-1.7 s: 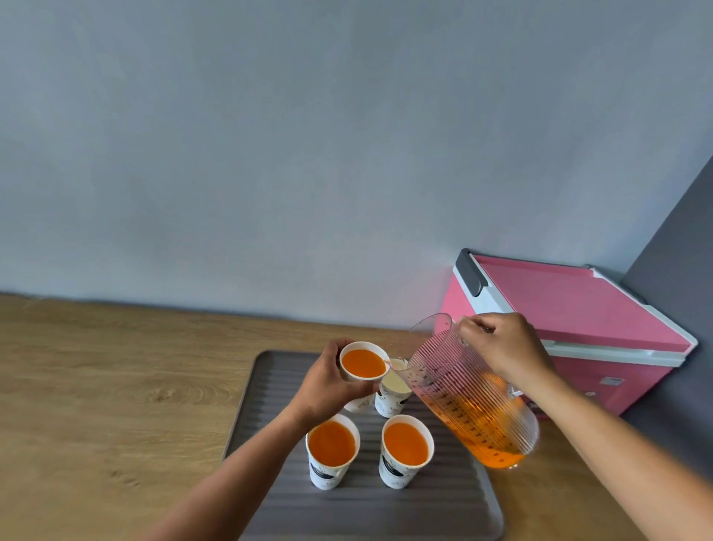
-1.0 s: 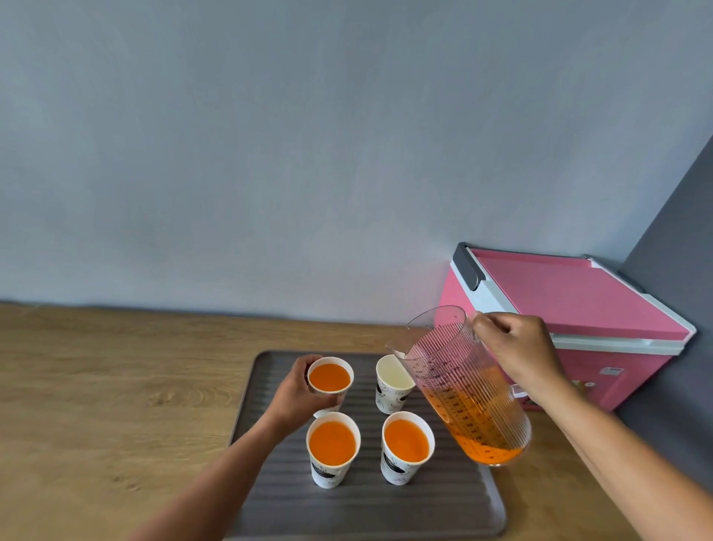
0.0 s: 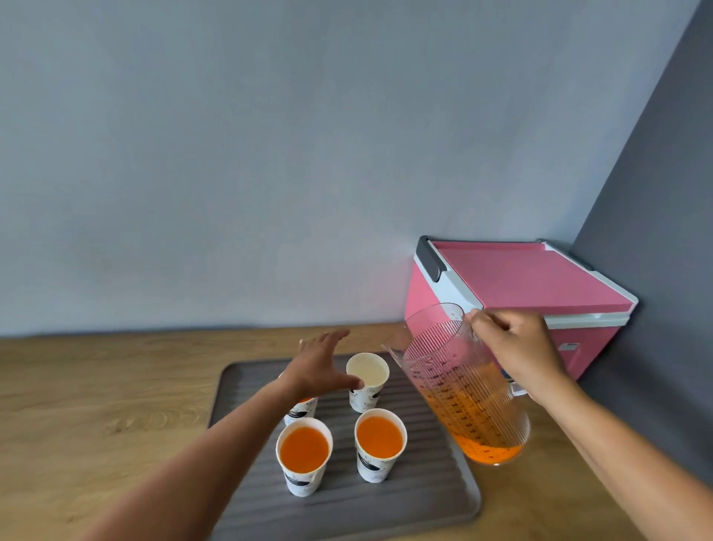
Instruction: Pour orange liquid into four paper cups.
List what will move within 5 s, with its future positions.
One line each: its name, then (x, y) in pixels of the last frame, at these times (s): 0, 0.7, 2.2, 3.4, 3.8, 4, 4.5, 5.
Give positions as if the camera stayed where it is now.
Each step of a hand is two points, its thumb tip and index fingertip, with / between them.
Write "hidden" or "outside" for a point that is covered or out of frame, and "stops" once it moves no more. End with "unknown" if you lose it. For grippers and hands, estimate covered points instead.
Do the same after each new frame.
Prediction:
clear measuring pitcher: (460, 385) (479, 391) (463, 345) (464, 342) stops
white paper cup: (367, 380) (372, 371) (365, 362) (366, 365) stops
left hand: (364, 382)/(347, 327) (382, 380)/(365, 339) (383, 378)/(361, 330) (385, 378)/(360, 331) stops
right hand: (470, 313)/(482, 347) (487, 319)/(498, 353) (417, 284)/(419, 282) stops

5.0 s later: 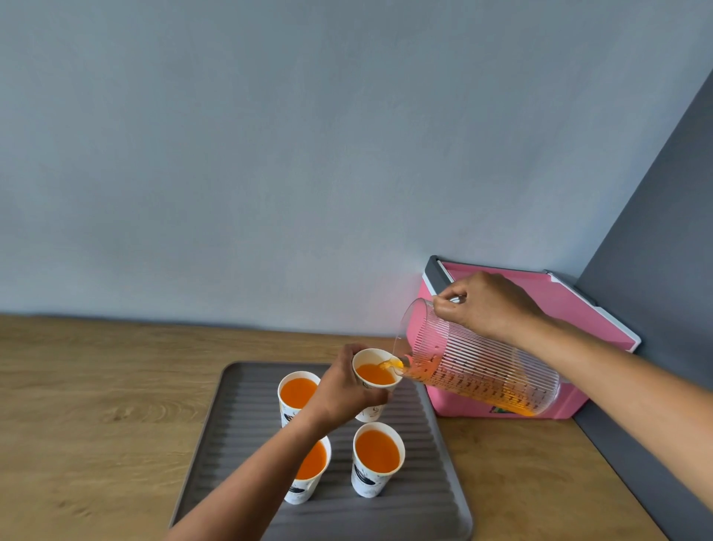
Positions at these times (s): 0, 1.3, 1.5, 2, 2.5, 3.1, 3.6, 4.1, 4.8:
clear measuring pitcher: (476, 363) (478, 361) (478, 361) (479, 365) (475, 384) (470, 414) (496, 443) (491, 444) (553, 459)
white paper cup: (375, 380) (376, 383) (376, 382) (377, 383) (375, 374) (364, 382) (367, 394) (366, 397) (363, 398)
left hand: (394, 391)/(370, 345) (395, 393)/(371, 347) (395, 393)/(371, 347) (395, 395)/(373, 348) (394, 384)/(371, 338) (380, 394)/(362, 350) (381, 410)/(363, 366) (376, 417)/(357, 363) (550, 474)/(541, 422)
right hand: (429, 301)/(433, 301) (431, 301)/(434, 301) (431, 302)/(434, 301) (434, 303)/(437, 302) (461, 314)/(457, 332) (493, 350)/(495, 379) (522, 377)/(521, 407) (520, 381)/(515, 406) (603, 416)/(589, 429)

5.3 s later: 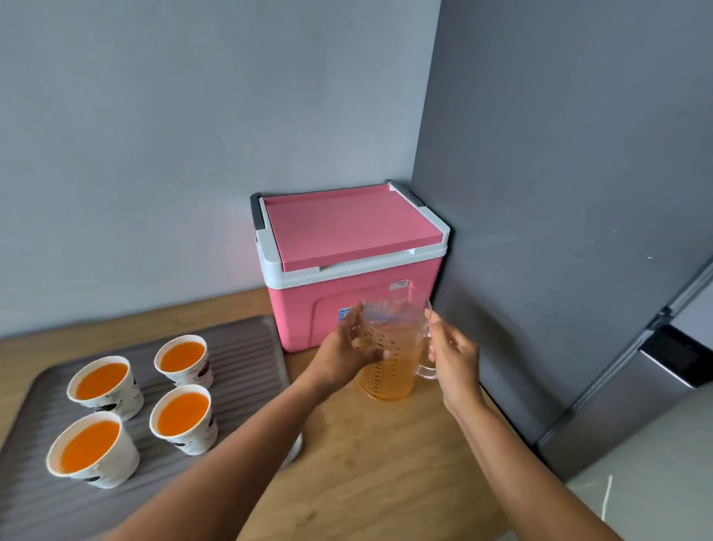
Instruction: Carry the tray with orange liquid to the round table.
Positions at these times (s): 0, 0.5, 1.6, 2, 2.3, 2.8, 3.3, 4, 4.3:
clear measuring pitcher: (392, 350) (394, 338) (349, 345) stops
left hand: (388, 358)/(359, 303) (391, 347)/(358, 300) (116, 497)/(72, 437) (120, 472)/(85, 436) (119, 469)/(78, 437) (16, 445)/(4, 409) (99, 406)/(88, 359) (60, 389)/(52, 369) (18, 444)/outside
right hand: (432, 317)/(422, 330) (436, 314)/(430, 307) (187, 466)/(210, 405) (173, 458)/(188, 420) (150, 459)/(179, 417) (170, 421)/(217, 357) (168, 368)/(191, 327) (205, 351)/(223, 334) (270, 372)/(287, 359)

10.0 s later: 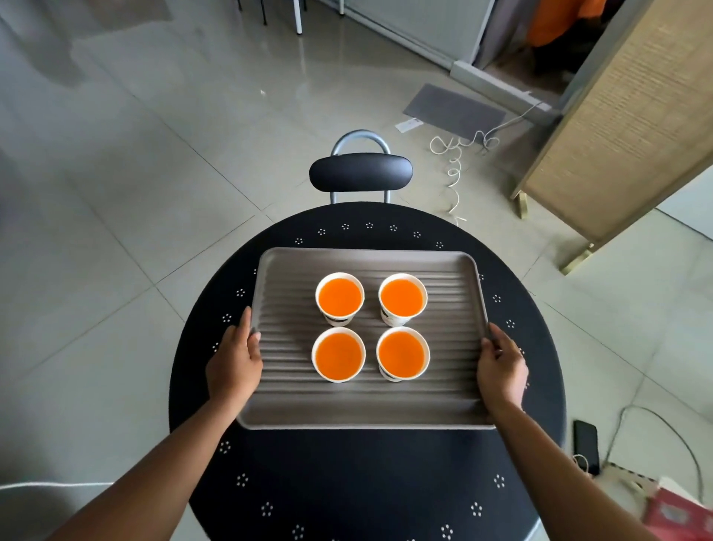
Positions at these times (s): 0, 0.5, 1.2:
left hand: (254, 336)/(243, 311) (256, 333)/(246, 309) (262, 357)/(240, 328)

